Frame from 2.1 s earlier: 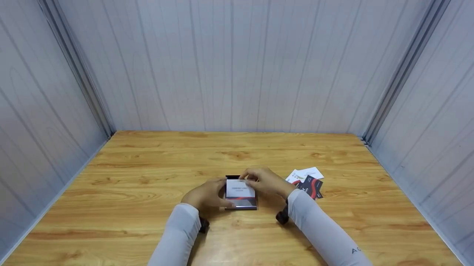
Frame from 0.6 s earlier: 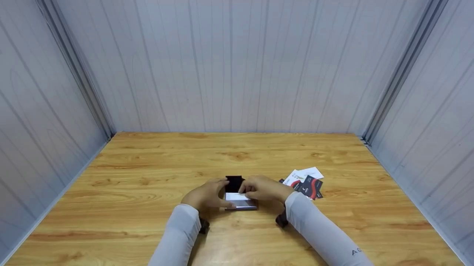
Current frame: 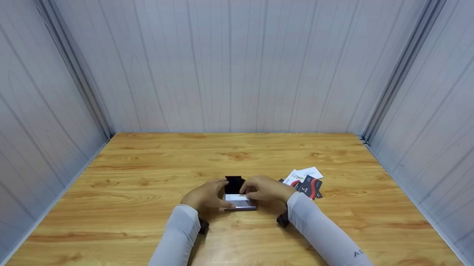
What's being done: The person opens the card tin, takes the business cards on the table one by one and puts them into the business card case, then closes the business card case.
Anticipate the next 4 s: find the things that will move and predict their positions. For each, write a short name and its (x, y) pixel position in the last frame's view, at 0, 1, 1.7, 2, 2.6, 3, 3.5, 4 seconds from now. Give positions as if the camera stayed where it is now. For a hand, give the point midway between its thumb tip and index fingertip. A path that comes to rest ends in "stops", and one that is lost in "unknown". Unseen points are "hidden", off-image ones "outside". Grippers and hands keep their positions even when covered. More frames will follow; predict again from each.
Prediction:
right hand: (242, 194) (279, 179) (304, 178) (303, 181) (303, 183) (302, 179) (307, 169) (305, 166)

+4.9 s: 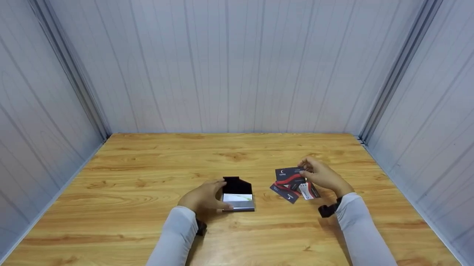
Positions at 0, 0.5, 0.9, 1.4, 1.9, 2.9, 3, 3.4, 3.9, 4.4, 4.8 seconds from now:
dark business card with red wave: (290, 176) (278, 176) (269, 176) (255, 181) (241, 184) (239, 192) (239, 193) (238, 194) (238, 197) stops
right hand: (296, 169) (282, 170) (273, 171) (260, 175) (247, 177) (244, 185) (244, 186) (243, 189) (243, 194) stops

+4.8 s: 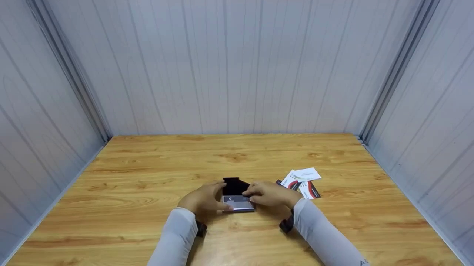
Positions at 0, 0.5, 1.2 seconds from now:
right hand: (244, 196) (254, 182) (287, 161)

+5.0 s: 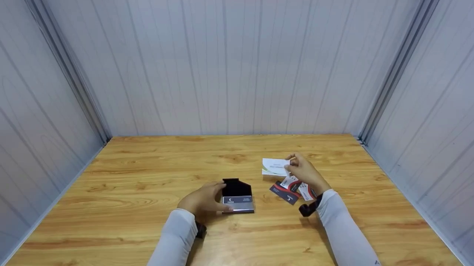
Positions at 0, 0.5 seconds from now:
white business card with green swoosh: (276, 167) (257, 172)
right hand: (282, 161) (265, 167)

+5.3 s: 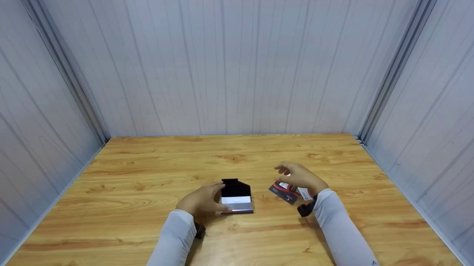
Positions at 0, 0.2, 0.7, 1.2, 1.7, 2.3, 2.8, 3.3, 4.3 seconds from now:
white business card with red and black wave: (287, 185) (287, 185) (290, 180) (291, 179) (291, 179) (292, 180) (291, 180) (292, 177) (284, 170)
right hand: (272, 172) (279, 171) (285, 174) (285, 175) (286, 175) (289, 176) (289, 180) (293, 174) (291, 164)

